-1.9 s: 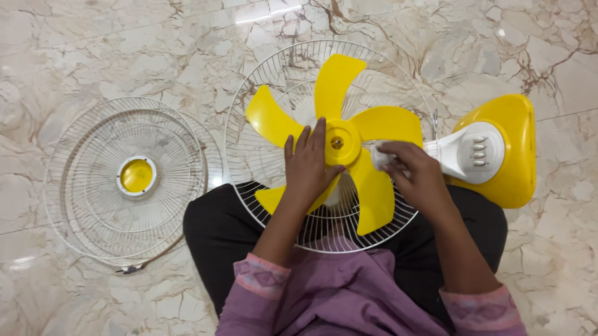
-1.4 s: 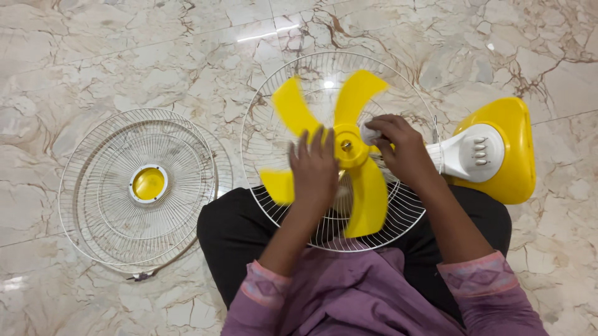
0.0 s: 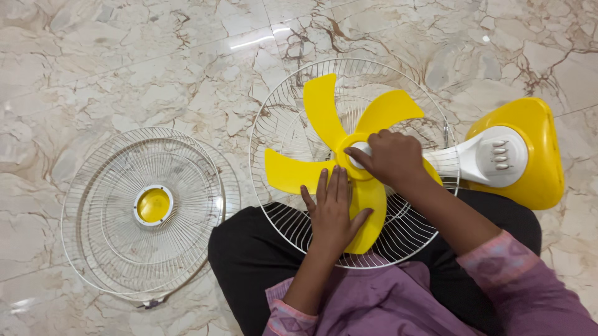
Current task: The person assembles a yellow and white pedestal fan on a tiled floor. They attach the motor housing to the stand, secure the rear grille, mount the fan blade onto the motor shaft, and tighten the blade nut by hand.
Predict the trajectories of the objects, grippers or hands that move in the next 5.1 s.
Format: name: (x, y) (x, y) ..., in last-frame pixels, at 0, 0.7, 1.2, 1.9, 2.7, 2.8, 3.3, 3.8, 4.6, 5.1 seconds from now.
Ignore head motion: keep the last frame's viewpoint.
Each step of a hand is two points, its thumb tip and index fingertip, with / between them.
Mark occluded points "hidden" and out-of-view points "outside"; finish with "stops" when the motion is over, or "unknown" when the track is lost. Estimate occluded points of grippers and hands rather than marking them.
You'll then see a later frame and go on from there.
left hand: (371, 210)/(341, 172) (371, 214)/(339, 174) (371, 213)/(340, 175) (370, 214)/(339, 175) (363, 186)/(331, 142) stops
right hand: (350, 153)/(378, 150) (354, 159)/(375, 148) (345, 156)/(369, 150) (369, 162)/(352, 155) (338, 152)/(360, 151) (338, 157)/(360, 149) (348, 164)/(356, 145) (361, 161)/(344, 149) (359, 173)/(346, 150) (355, 171)/(348, 143)

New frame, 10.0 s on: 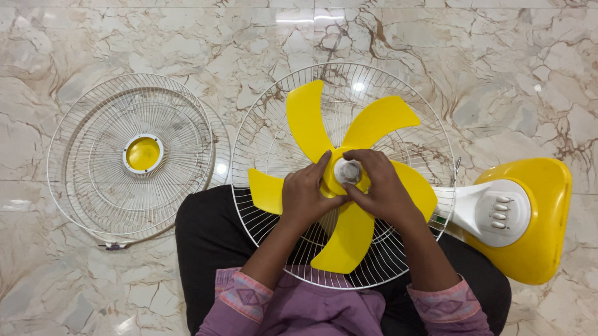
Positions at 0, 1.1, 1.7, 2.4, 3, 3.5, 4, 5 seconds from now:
right hand: (347, 187)/(350, 157) (348, 180)/(357, 151) (351, 186)/(354, 152) (346, 180)/(360, 147) (349, 182)/(358, 150) (347, 181)/(353, 152) (349, 186)/(343, 161) (350, 185)/(351, 152)

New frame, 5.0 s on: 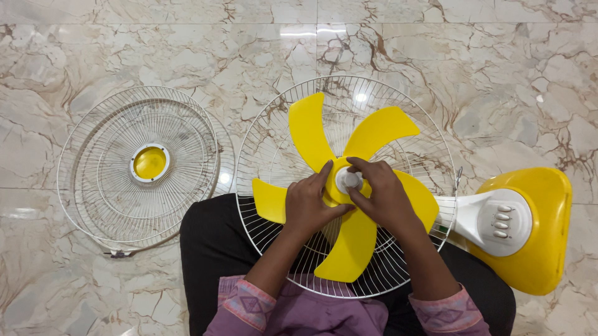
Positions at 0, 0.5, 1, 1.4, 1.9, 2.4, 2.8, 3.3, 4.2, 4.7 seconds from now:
right hand: (351, 193)/(351, 160) (345, 190)/(351, 161) (343, 189)/(354, 172) (352, 194)/(347, 176) (342, 188)/(357, 176) (345, 194)/(353, 174) (341, 187)/(362, 186) (343, 196)/(357, 188) (343, 194)/(360, 188) (340, 190)/(363, 179)

